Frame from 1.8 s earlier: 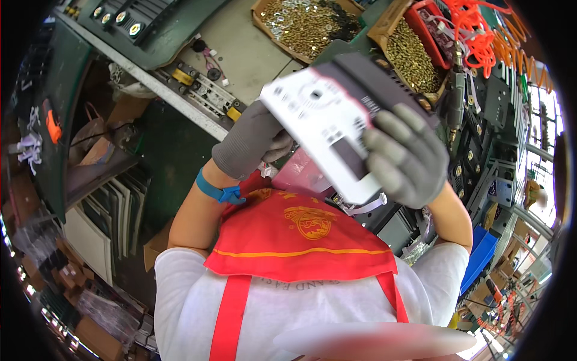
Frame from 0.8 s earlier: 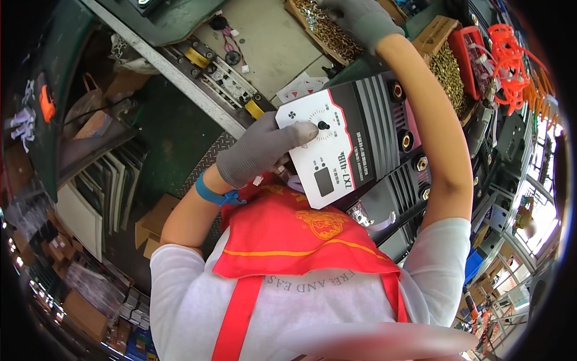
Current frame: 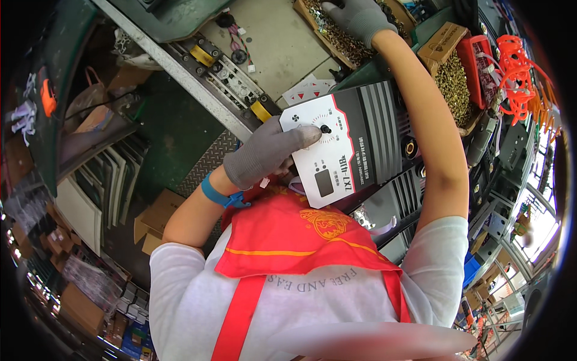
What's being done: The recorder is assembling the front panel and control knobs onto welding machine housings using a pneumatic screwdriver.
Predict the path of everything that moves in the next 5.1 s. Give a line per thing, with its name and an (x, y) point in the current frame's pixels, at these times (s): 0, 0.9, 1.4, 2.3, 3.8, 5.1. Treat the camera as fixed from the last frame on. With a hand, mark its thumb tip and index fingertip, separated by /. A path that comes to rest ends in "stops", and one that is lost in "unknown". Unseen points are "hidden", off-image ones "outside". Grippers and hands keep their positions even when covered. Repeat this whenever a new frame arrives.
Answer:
white and black welder front panel: (347, 142) (348, 150) (347, 146) (347, 154) (349, 150) (353, 153)
black potentiometer with wires: (325, 130) (334, 129) (337, 131) hidden (349, 138) hidden
left hand: (320, 131)/(324, 137) (323, 119)/(323, 150) (327, 129)/(328, 141) (335, 130)/(336, 132) (342, 134)/(341, 135) (344, 149)/(344, 137)
right hand: (324, 8)/(326, 4) (358, 107)/(355, 99) (348, 146)/(342, 123) (351, 145)/(345, 122) (349, 150)/(358, 132) (360, 157)/(362, 134)

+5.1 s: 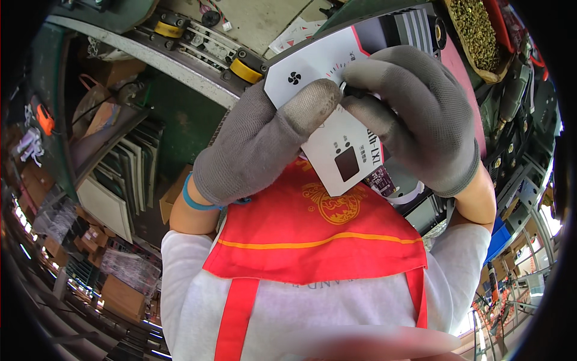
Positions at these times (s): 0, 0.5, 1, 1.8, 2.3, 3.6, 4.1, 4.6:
white and black welder front panel: (347, 99) (346, 97) (346, 98) (346, 99) (343, 93) (372, 103) (362, 99) hidden
black potentiometer with wires: hidden (348, 91) (350, 93) (352, 97) hidden (348, 78) (339, 76) hidden
small metal nut: hidden (345, 93) hidden hidden hidden (346, 78) hidden hidden
left hand: (327, 95)/(335, 80) (327, 91)/(338, 86) (326, 109)/(341, 82) (330, 104)/(346, 86) (317, 81)/(325, 83) (332, 64)/(332, 110) (326, 70)/(338, 89) unknown
right hand: (363, 105)/(359, 73) (363, 112)/(359, 78) (366, 113)/(352, 83) (354, 123)/(355, 80) (359, 104)/(346, 66) unknown

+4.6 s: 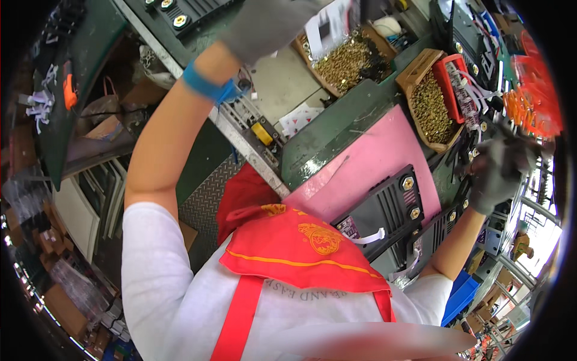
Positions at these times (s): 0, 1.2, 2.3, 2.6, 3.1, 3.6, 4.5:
white and black welder front panel: (380, 212) (380, 212) (380, 212) (380, 212) (380, 212) (380, 212) (423, 155)
gray pneumatic screwdriver: (505, 155) hidden (450, 135) stops
black potentiometer with wires: (244, 85) (290, 63) (335, 117) (324, 106) (354, 142) (354, 172) (324, 141)
left hand: outside (288, 66)/(279, 54) (336, 104)/(347, 106) (329, 110)/(335, 95) (334, 118)/(361, 132) (354, 190)/(358, 172) (322, 146)/(331, 142)
right hand: (490, 137)/(503, 129) (420, 98)/(426, 78) (379, 98)/(365, 87) (395, 133)/(387, 118) (377, 153)/(370, 140) (368, 179)/(360, 163) (451, 208)/(471, 148)

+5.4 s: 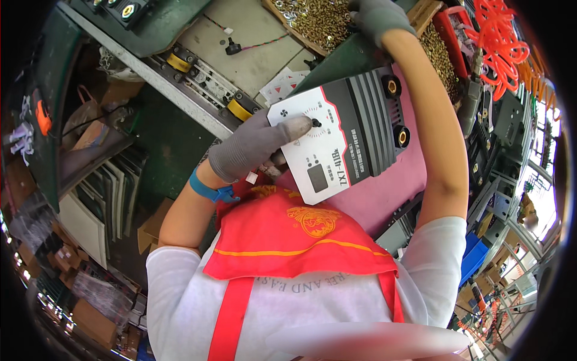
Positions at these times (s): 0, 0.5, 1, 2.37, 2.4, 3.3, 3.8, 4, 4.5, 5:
white and black welder front panel: (338, 134) (336, 130) (337, 138) (337, 142) (337, 142) (340, 140) (341, 142) (342, 143) stops
black potentiometer with wires: (316, 124) (315, 122) (325, 120) (333, 130) (333, 131) hidden hidden hidden hidden hidden
left hand: (308, 121)/(316, 128) (311, 113)/(320, 131) (307, 109)/(305, 135) (326, 121)/(321, 138) (326, 120)/(320, 138) (334, 120)/(328, 129) (333, 121)/(327, 132) (336, 128)/(330, 140) (332, 124)/(325, 134) (335, 131)/(333, 137)
right hand: (347, 7)/(338, 0) (353, 5)/(354, 4) (336, 115)/(330, 105) (346, 143)/(340, 120) (346, 142)/(342, 118) (353, 140)/(340, 115) (357, 143)/(343, 117) (361, 147)/(345, 125) (353, 147)/(340, 128) (346, 141)/(347, 121)

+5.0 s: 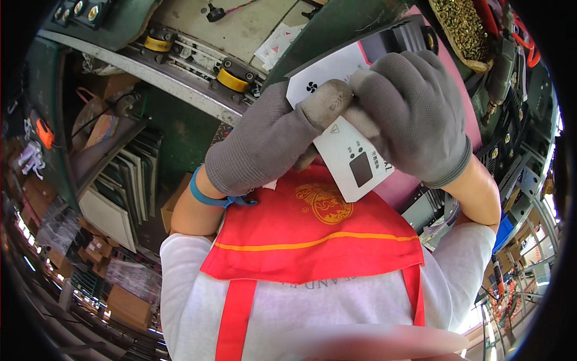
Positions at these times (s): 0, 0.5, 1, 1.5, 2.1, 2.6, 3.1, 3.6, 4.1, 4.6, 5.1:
white and black welder front panel: (359, 110) (364, 109) (369, 101) (398, 99) (397, 118) (376, 130) (317, 92) hidden (49, 44) stops
gray pneumatic screwdriver: (499, 77) (499, 77) (499, 77) (508, 66) (526, 84) (538, 211) hidden (515, 59) (508, 68) stops
black potentiometer with wires: hidden hidden hidden (336, 83) (343, 89) (364, 93) (296, 50) hidden hidden hidden hidden
black potentiometer with wires: (215, 14) (215, 14) (215, 14) (215, 14) (215, 14) (215, 14) (215, 14) (215, 14) (239, 16) outside (261, 15)
small metal nut: hidden hidden hidden (335, 84) (343, 89) (323, 72) (295, 51) hidden hidden hidden hidden
left hand: (342, 96)/(344, 101) (352, 91)/(350, 108) (340, 83)/(341, 93) (327, 65)/(327, 78) (328, 78)/(336, 99) (355, 75)/(355, 114) (261, 43)/(287, 55) unknown
right hand: (360, 107)/(360, 82) (366, 113)/(368, 91) (377, 108)/(368, 80) (494, 78)/(524, 75) unknown

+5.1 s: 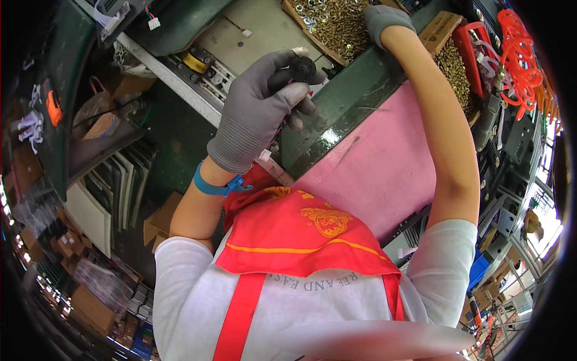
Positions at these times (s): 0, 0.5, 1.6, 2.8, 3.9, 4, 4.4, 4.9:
white and black welder front panel: (408, 235) (408, 235) (408, 235) (349, 149) (357, 153) stops
black potentiometer with wires: (302, 69) (323, 86) (369, 190) hidden (339, 144) (338, 143) (340, 144) (346, 139)
left hand: (299, 83)/(304, 56) (319, 101)/(328, 81) (365, 200)/(377, 189) (310, 141)/(321, 148) (333, 147)/(330, 157) (331, 146)/(328, 158) (333, 139)/(331, 159) (334, 132)/(328, 152)
right hand: (373, 25)/(369, 23) (344, 62)/(338, 49) (457, 205)/(448, 184) (373, 191)/(366, 194) (327, 12)/(323, 6) (315, 14)/(306, 8) (345, 17)/(344, 16) (366, 154)/(359, 141)

